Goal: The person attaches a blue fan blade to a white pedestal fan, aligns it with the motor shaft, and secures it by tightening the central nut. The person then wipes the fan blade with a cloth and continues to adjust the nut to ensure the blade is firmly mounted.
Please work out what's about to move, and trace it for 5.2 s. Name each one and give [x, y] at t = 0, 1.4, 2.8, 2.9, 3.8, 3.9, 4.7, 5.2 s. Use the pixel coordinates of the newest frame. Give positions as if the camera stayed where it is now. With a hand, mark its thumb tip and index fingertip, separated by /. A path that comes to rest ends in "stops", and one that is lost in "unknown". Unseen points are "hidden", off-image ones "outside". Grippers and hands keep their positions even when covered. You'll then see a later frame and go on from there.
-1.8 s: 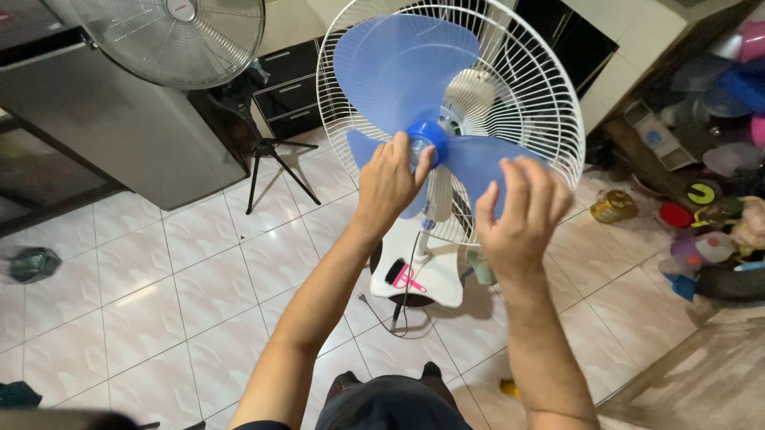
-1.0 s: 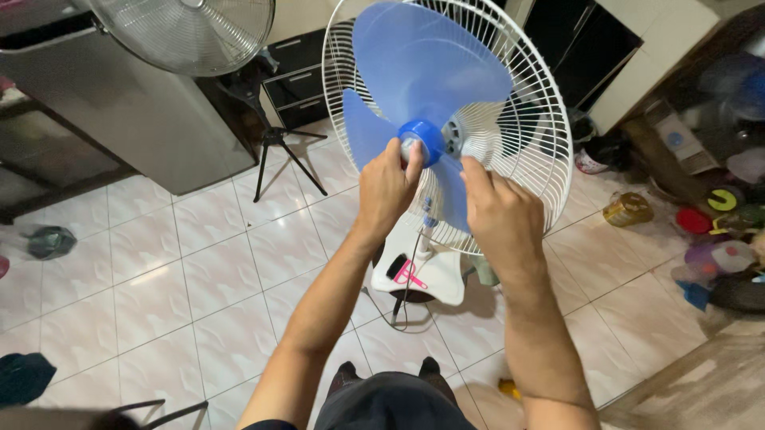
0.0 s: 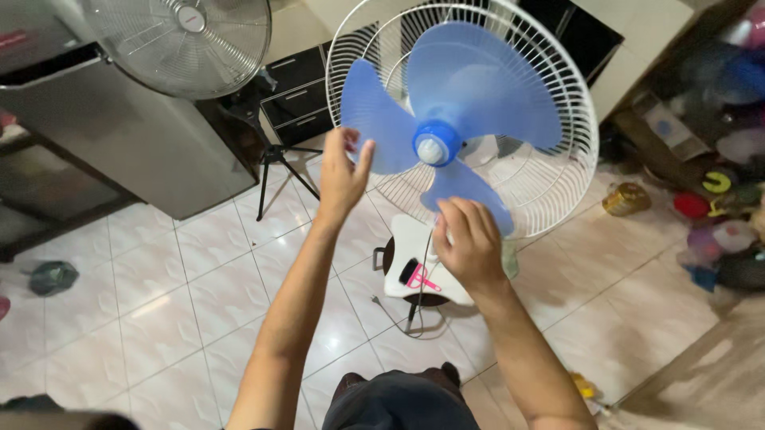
blue fan blade: [439, 134] [440, 135] [390, 119] [389, 117] [385, 117] [386, 116] [391, 130] [393, 126]
grey central fan nut: [430, 149] [420, 138] [421, 155] [424, 156] [408, 145] [411, 146] [413, 154] [411, 148]
white pedestal fan: [460, 146] [459, 134] [444, 145] [442, 143] [439, 142] [439, 141] [440, 149] [442, 147]
left hand: [373, 143]/[357, 136] [356, 99]/[370, 66] [345, 98]/[359, 65] [344, 97]/[356, 62] [342, 90]/[356, 56] [342, 88]/[357, 55] [345, 98]/[357, 63] [347, 98]/[359, 59]
right hand: [440, 211]/[446, 197] [417, 142]/[438, 160] [442, 159]/[443, 175] [443, 160]/[443, 178] [422, 157]/[431, 164] [426, 157]/[433, 168] [433, 156]/[440, 175] [431, 152]/[438, 175]

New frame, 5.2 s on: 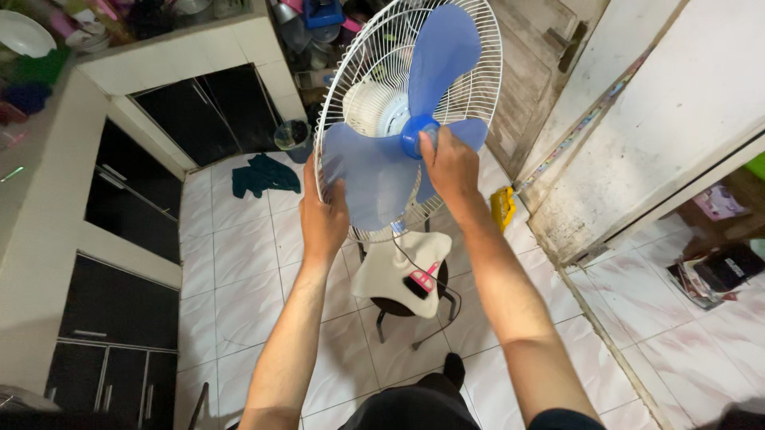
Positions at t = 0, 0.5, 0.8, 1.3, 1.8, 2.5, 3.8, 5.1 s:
blue fan blade: [417, 135] [424, 134] [432, 131] [421, 134] [420, 134] [415, 132] [452, 109] [429, 117]
grey central fan nut: [429, 137] [436, 139] [442, 136] [434, 138] [430, 139] [421, 144] [411, 142] [416, 139]
left hand: [339, 183]/[318, 147] [384, 211]/[346, 196] [414, 228]/[417, 211] [380, 191]/[376, 182] [356, 168]/[365, 144] [356, 215]/[352, 196] [409, 136]/[397, 158] [420, 135]/[400, 152]
right hand: [422, 134]/[437, 142] [442, 128]/[439, 138] [441, 126]/[441, 140] [422, 136]/[437, 146] [417, 142]/[437, 143] [479, 106]/[497, 76] [513, 143]/[506, 112] [473, 129]/[465, 127]

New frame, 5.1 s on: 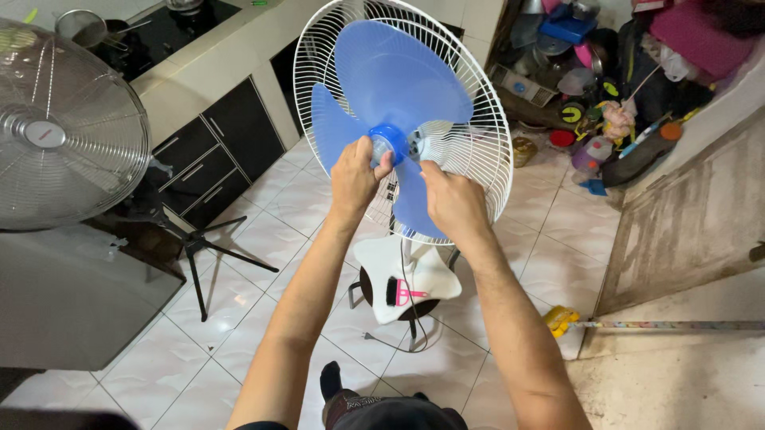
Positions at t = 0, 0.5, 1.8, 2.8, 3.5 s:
blue fan blade: [387, 136] [390, 136] [409, 155] [389, 154] [385, 142]
grey central fan nut: [379, 149] [381, 148] [411, 161] [387, 160] [385, 150]
left hand: [395, 152]/[369, 153] [388, 153]/[368, 155] [277, 160]/[279, 121] [293, 231]/[261, 168] [301, 155]/[311, 139]
right hand: [424, 178]/[422, 171] [417, 188]/[419, 173] [407, 161]/[417, 174] [390, 156]/[401, 168] [380, 145]/[406, 164]

